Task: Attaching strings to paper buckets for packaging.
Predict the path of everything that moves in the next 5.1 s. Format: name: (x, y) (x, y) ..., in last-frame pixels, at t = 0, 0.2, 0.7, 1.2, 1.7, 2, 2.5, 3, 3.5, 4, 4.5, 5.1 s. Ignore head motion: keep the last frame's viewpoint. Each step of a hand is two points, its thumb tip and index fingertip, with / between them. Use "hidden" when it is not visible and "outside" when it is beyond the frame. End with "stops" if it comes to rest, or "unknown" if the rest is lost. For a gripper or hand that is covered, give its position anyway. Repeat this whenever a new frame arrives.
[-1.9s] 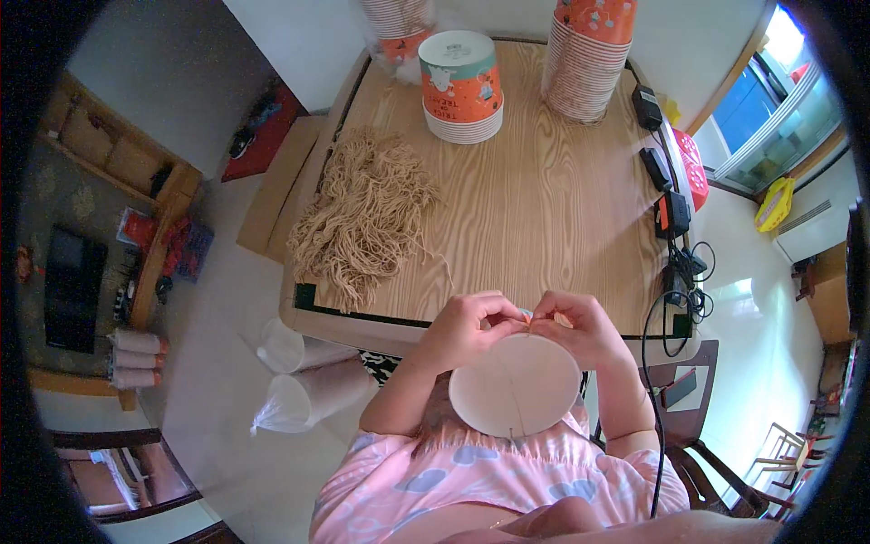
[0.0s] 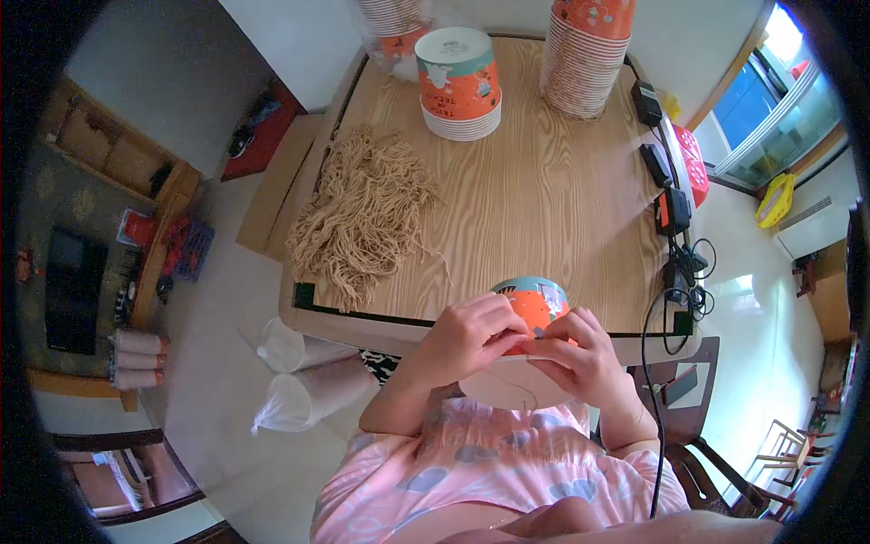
tan twine string: (517, 385) (514, 381) (508, 377) (504, 375) (506, 371) (506, 371) (506, 372) (510, 379) (509, 372) (510, 371) (515, 370) (517, 370)
right hand: (534, 364)/(530, 348) (534, 360)/(533, 342) (539, 355)/(544, 345) (538, 354)/(545, 345) (539, 349)/(554, 339) stops

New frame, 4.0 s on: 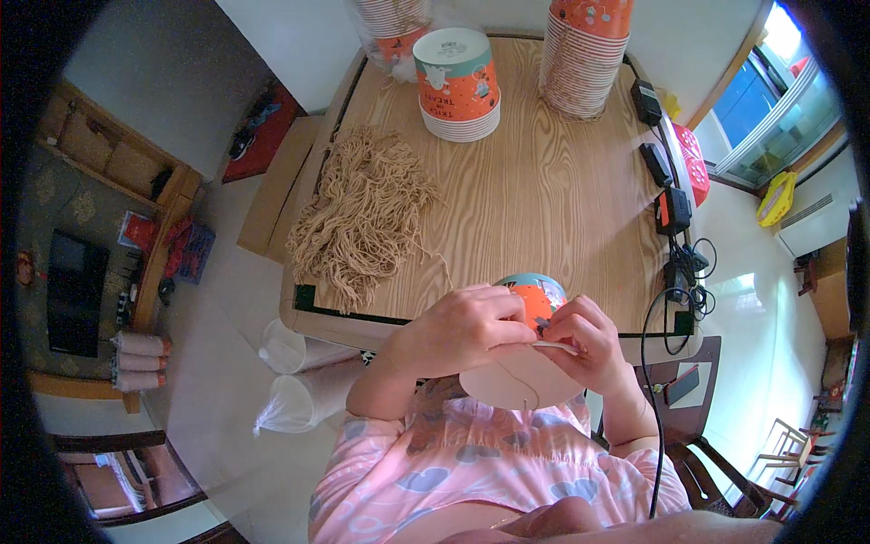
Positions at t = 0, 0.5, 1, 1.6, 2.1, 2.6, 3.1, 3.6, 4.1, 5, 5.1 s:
orange and teal paper bucket: (523, 341) (523, 340) (523, 341) (527, 346) (524, 343) (523, 344) (523, 343) (523, 342) (522, 343) (506, 325) (507, 317)
tan twine string: (510, 373) (514, 371) (517, 371) (518, 373) (520, 373) (516, 377) (512, 373) (511, 371) (511, 365) (488, 350) (491, 343)
left hand: (518, 347)/(527, 337) (518, 346)/(525, 338) (520, 349)/(522, 337) (518, 324)/(520, 314) (516, 352)/(511, 336) (514, 343)/(512, 332) (515, 340)/(513, 329) (517, 336)/(512, 327) (522, 321)/(520, 311) (504, 281)/(499, 275) (501, 281)/(493, 273)
right hand: (539, 350)/(552, 338) (538, 350)/(551, 337) (538, 352)/(552, 339) (538, 360)/(549, 346) (537, 354)/(547, 342) (537, 358)/(539, 344) (537, 358)/(533, 341) (539, 356)/(532, 340) (540, 332)/(545, 320) (528, 279)/(538, 274) (529, 276)/(539, 272)

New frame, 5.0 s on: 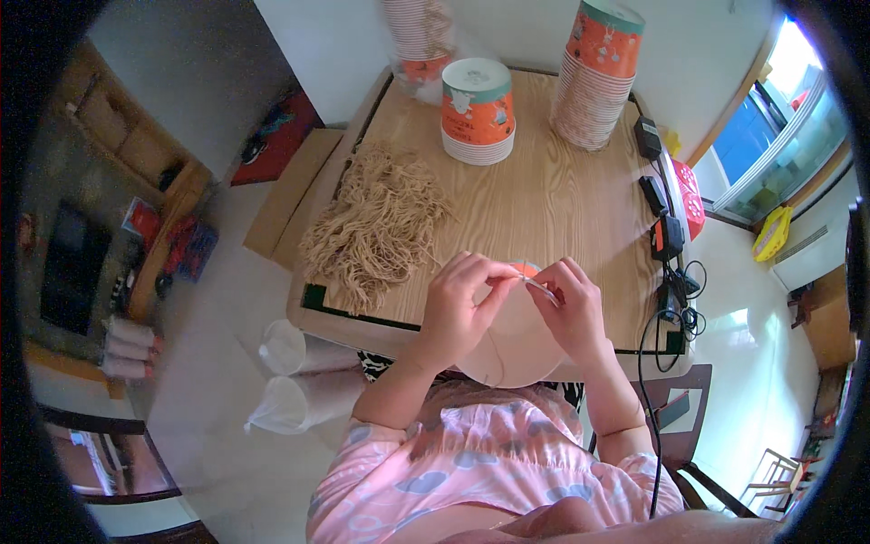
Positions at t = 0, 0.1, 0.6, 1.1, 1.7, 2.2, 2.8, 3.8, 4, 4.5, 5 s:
orange and teal paper bucket: (513, 325) (514, 319) (499, 291) (477, 248) (463, 296) (487, 323) (499, 269) (501, 302) (509, 257) (521, 206) (543, 95)
tan twine string: (495, 347) (498, 342) (522, 257) (505, 252) (482, 247) (507, 221) hidden (524, 246) (521, 228) hidden hidden
left hand: (514, 282)/(510, 276) (510, 284)/(503, 276) (512, 281)/(522, 277) (453, 173)/(464, 180) (469, 191)/(482, 199) (491, 240)/(504, 233) (534, 303)/(542, 287) (493, 278)/(510, 255) (491, 280)/(491, 234) (455, 225)/(462, 175) (472, 207)/(440, 173)
right hand: (533, 286)/(543, 282) (534, 283)/(544, 279) (545, 260)/(551, 259) (560, 266)/(566, 250) (522, 280)/(517, 270) (539, 299)/(524, 292) (517, 271)/(513, 230) (524, 250)/(510, 241) (557, 223)/(546, 208) (592, 194)/(581, 162) (611, 85)/(602, 54)

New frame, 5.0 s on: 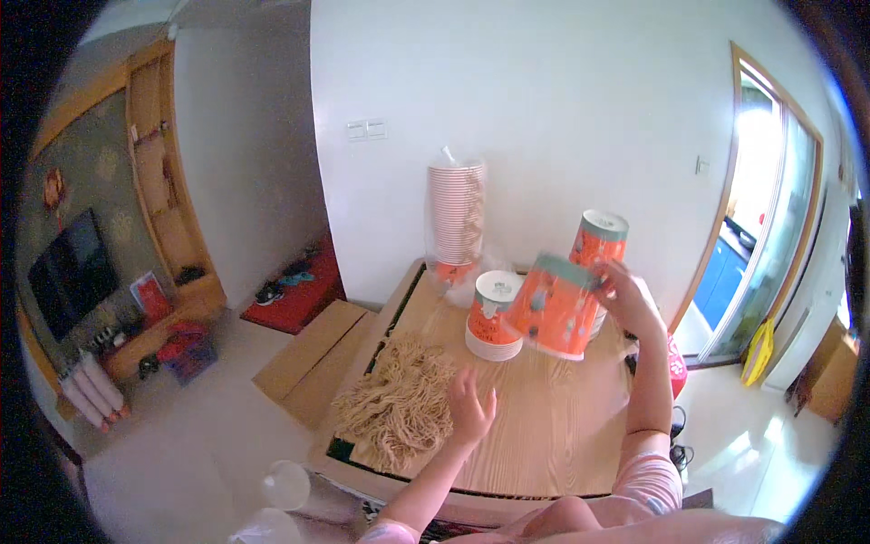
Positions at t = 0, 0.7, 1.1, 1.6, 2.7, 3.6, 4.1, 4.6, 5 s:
orange and teal paper bucket: (555, 306) (612, 198) (602, 214) (599, 228) (597, 236) stops
left hand: (493, 392)/(473, 364) (542, 402)/(530, 384) (543, 400)/(531, 383) (542, 400)/(530, 383) (542, 399)/(530, 382) (542, 400)/(530, 383) (542, 399)/(529, 383) (518, 380)/(508, 363) (516, 376)/(512, 363)
right hand: (602, 292)/(596, 270) (646, 195)/(637, 179) (628, 209)/(622, 193) (617, 220)/(612, 204) (613, 233)/(608, 217) (615, 234)/(609, 219) (612, 263)/(608, 221) (535, 321)/(535, 310) (520, 348)/(521, 343)

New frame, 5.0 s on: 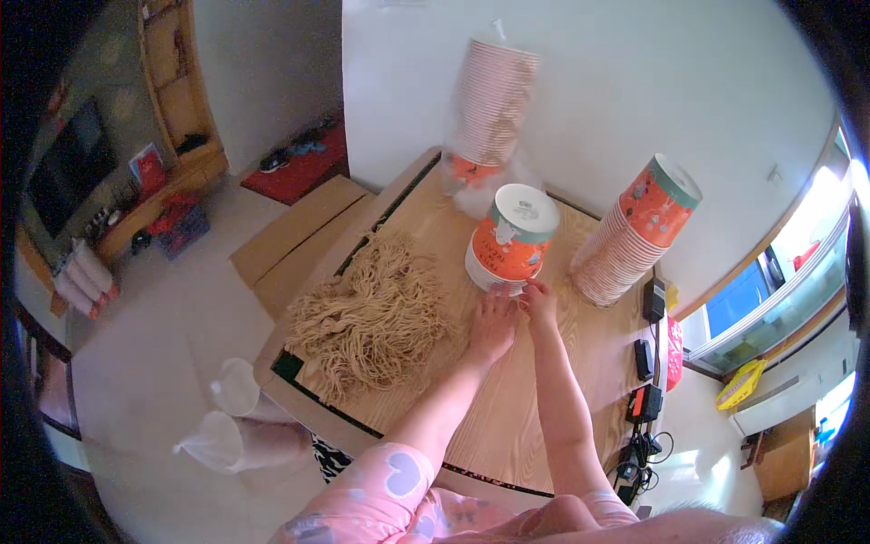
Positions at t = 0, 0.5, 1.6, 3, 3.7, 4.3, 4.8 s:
orange and teal paper bucket: (514, 233) (514, 231) (514, 230) (511, 231) (538, 301) (549, 330) (567, 278)
short stack of paper buckets: (503, 261) (503, 261) (503, 261) (495, 256) (521, 331) (537, 365) (550, 354)
left hand: (510, 318)/(509, 301) (511, 315)/(510, 304) (514, 319)/(512, 307) (515, 316)/(515, 302) (479, 301)/(476, 298) (487, 343)/(486, 345) (510, 262)/(513, 228)
right hand: (524, 285)/(526, 279) (530, 282)/(526, 283) (531, 276)/(528, 276) (537, 268)/(537, 274) (550, 354)/(546, 364) (569, 371)/(561, 374) (630, 308)/(625, 297)

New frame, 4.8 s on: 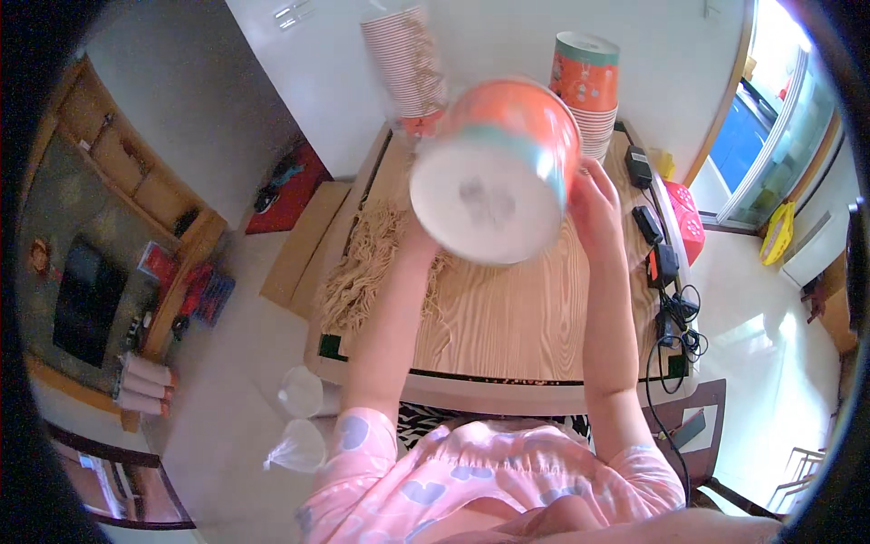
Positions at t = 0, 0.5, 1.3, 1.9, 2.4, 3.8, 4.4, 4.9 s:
orange and teal paper bucket: (498, 169) (532, 299) (531, 324) (536, 302) (536, 302) (536, 302) (540, 376) (541, 383)
short stack of paper buckets: (513, 231) (490, 188) stops
left hand: (451, 178)/(445, 152) (487, 263)/(491, 256) (483, 292)/(488, 281) (489, 268)/(487, 258) (463, 370)/(459, 367) (450, 294)/(449, 287) (519, 338)/(522, 329) (511, 366)/(516, 352)
right hand: (572, 171)/(565, 163) (589, 336)/(585, 334) (588, 344)/(580, 346) (584, 349)/(574, 344) (562, 379)/(558, 374) (662, 387)/(658, 389) (562, 371)/(561, 374) (531, 369)/(532, 374)

